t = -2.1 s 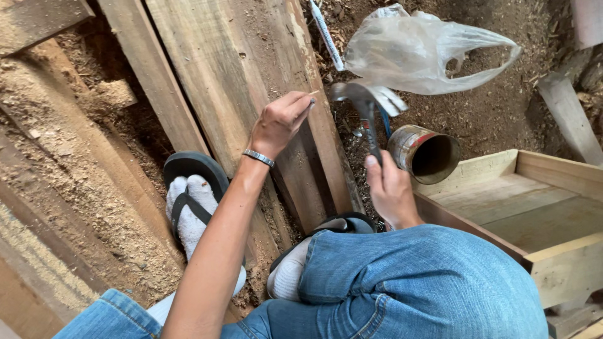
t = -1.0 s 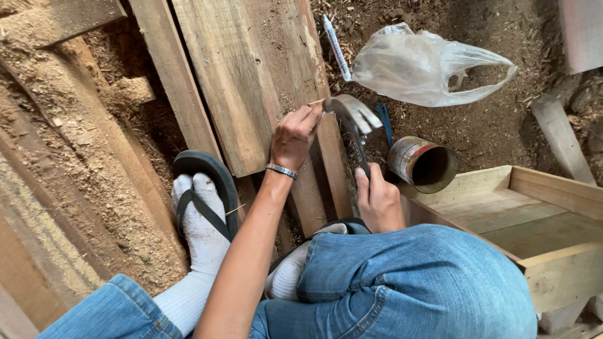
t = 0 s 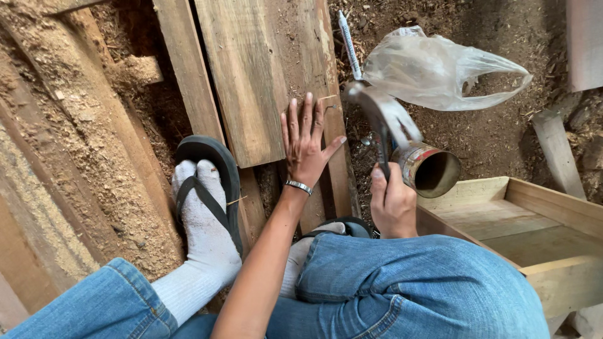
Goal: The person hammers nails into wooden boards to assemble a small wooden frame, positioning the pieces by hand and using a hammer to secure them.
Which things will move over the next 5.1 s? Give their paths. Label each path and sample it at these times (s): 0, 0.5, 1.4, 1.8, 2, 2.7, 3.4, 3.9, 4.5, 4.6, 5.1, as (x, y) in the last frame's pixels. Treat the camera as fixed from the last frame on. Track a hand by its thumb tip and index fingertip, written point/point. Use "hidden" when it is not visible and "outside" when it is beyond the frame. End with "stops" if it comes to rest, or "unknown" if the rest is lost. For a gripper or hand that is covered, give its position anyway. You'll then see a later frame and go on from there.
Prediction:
claw hammer with black and orange handle: (383, 151) (426, 142) (401, 134) (399, 134) (378, 129) (367, 132) (373, 132) (372, 129) (437, 142) (371, 139) (404, 122)
left hand: (347, 137)/(319, 99) (349, 133)/(312, 95) (344, 130)/(312, 98) (350, 146)/(309, 111) (351, 152)/(311, 122) (349, 151)/(309, 120) (350, 146)/(307, 114) (351, 148)/(310, 116) (351, 152)/(310, 118) (353, 155)/(311, 121) (351, 157)/(310, 121)
right hand: (379, 169)/(377, 171) (399, 171)/(392, 171) (385, 163)/(382, 162) (382, 160)/(380, 162) (375, 157)/(374, 160) (370, 155)/(372, 155) (376, 150)/(379, 151) (376, 149)/(380, 152) (401, 155)/(393, 160) (379, 158)/(379, 159) (396, 157)/(391, 153)

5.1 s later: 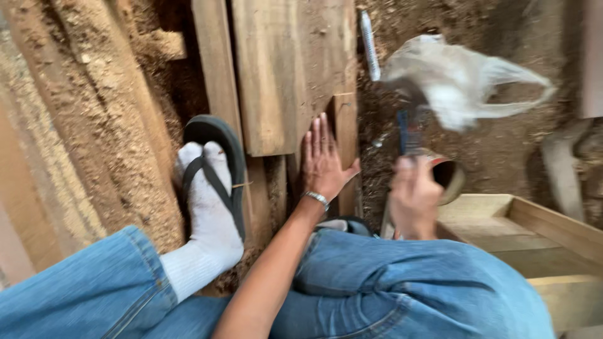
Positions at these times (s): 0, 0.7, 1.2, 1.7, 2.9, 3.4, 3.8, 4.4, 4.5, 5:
claw hammer with black and orange handle: (419, 127) (387, 125) (414, 117) (453, 139) (426, 128) (386, 166) (362, 197) stops
left hand: (361, 159)/(324, 119) (360, 149)/(324, 114) (357, 151)/(320, 114) (355, 150)/(319, 112) (352, 150)/(315, 111) (348, 108)/(347, 80) unknown
right hand: (409, 160)/(403, 157) (383, 147)/(387, 148) (398, 157)/(394, 159) (405, 152)/(395, 159) (397, 145)/(389, 150) (390, 169)/(383, 177) (360, 183)/(397, 165) (363, 241)/(376, 208) (359, 243)/(372, 212) (332, 244)/(338, 237)

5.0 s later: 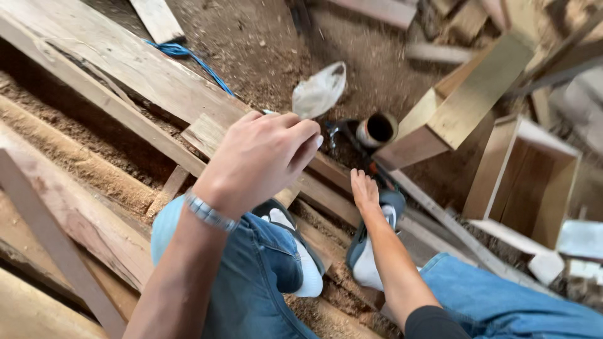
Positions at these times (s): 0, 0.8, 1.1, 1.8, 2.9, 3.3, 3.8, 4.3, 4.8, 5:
long wooden strip: (344, 181) (363, 195) (361, 204) (364, 210) (368, 211) (388, 213) (531, 207) (504, 196) (488, 190) (488, 194)
left hand: (318, 140)/(307, 140) (270, 141)/(265, 135) (268, 130)/(263, 123) (273, 180)/(290, 158) (313, 192)/(298, 187) (317, 158)/(302, 158) (437, 96)/(411, 118) (429, 66)/(411, 83) (409, 84)/(404, 96) (412, 82)/(406, 97)
right hand: (358, 179)/(356, 172) (350, 194)/(357, 179) (357, 202)/(355, 191) (365, 221)/(365, 206) (362, 212)/(375, 204) (389, 210)/(394, 202) (501, 194)/(514, 191) (476, 165)/(494, 158) (464, 171)/(484, 170) (463, 172)/(481, 166)

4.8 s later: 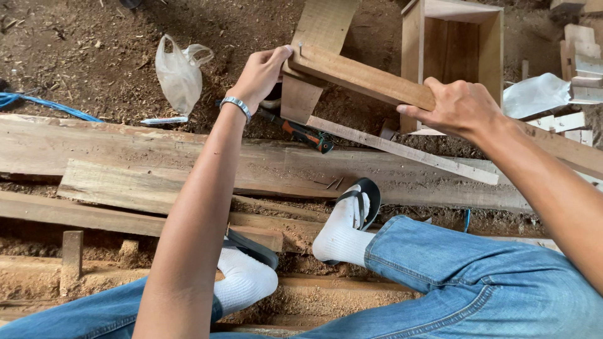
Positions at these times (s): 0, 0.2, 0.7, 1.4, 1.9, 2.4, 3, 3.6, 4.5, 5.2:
long wooden strip: (457, 108) (459, 113) (470, 110) (508, 155) (542, 208) outside outside (601, 252) (573, 248) (570, 186)
pale wooden box frame with attached leg: (317, 40) (317, 40) (325, 37) (338, 94) (328, 118) (337, 125) (317, 104) (362, 55) (333, 48) (353, 41)
left hand: (288, 48)/(297, 60) (288, 46)/(300, 59) (301, 50)/(302, 56) (311, 115)/(318, 121) (310, 134)/(321, 133) (328, 161)/(329, 160) (311, 133)/(301, 136) (360, 60)/(340, 66) (330, 52)/(323, 53) outside/(330, 12)
right hand: (405, 115)/(436, 94) (403, 118)/(430, 90) (411, 116)/(443, 98) (445, 162)/(467, 137) (446, 194)/(490, 172) (515, 229)/(559, 215) (561, 224)/(573, 210) (555, 232)/(555, 228) (541, 224)/(542, 234) (495, 176)/(533, 149)

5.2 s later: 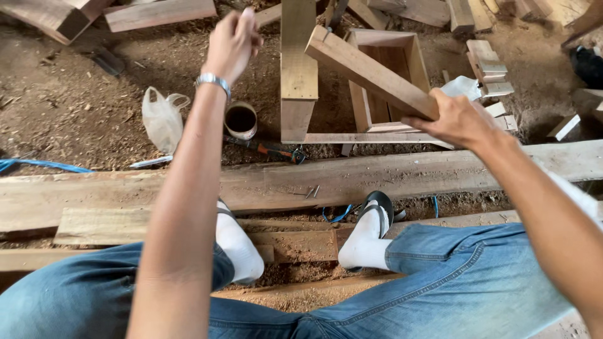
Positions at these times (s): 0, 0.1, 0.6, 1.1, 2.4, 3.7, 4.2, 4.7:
claw hammer with black and orange handle: (256, 147) (256, 147) (256, 147) (256, 147) (256, 147) (342, 193) (396, 91) (344, 89)
long wooden strip: (457, 122) (450, 110) (408, 91) (401, 85) (403, 91) (392, 85) (396, 92) (390, 87)
left hand: (250, 14)/(258, 31) outside/(260, 19) (278, 91)/(277, 52) (273, 112)/(282, 92) (258, 105)/(264, 80) stops
right hand: (405, 125)/(431, 105) (395, 116)/(423, 98) (372, 110)/(385, 90) (382, 116)/(383, 96) (313, 169)/(317, 161) (392, 207)/(393, 202) (387, 110)/(374, 130) (333, 112)/(346, 115)

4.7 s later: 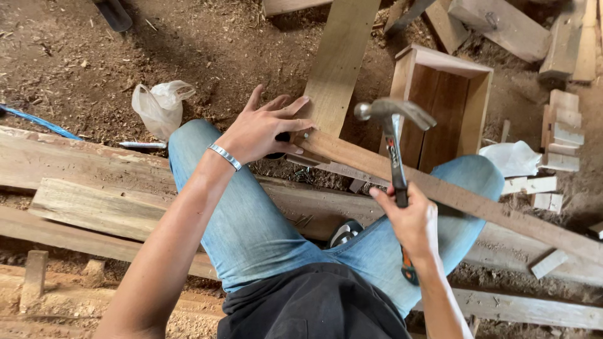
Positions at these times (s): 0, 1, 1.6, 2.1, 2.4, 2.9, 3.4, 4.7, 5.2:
claw hammer with black and orange handle: (398, 174) (407, 155) (397, 157) (389, 156) (390, 159) (384, 163) (384, 167) (379, 165) (378, 165)
left hand: (295, 153)/(314, 125) (303, 136)/(313, 118) (300, 139)/(310, 125) (296, 134)/(309, 123) (294, 134)/(308, 125) (293, 133)/(307, 123) (293, 133)/(307, 122) (295, 134)/(309, 123) (298, 134)/(311, 124)
right hand: (376, 193)/(388, 199) (386, 171)/(403, 174) (384, 175)/(402, 179) (380, 173)/(398, 177) (378, 173)/(398, 175) (377, 174)/(395, 170) (378, 174)/(395, 169) stops

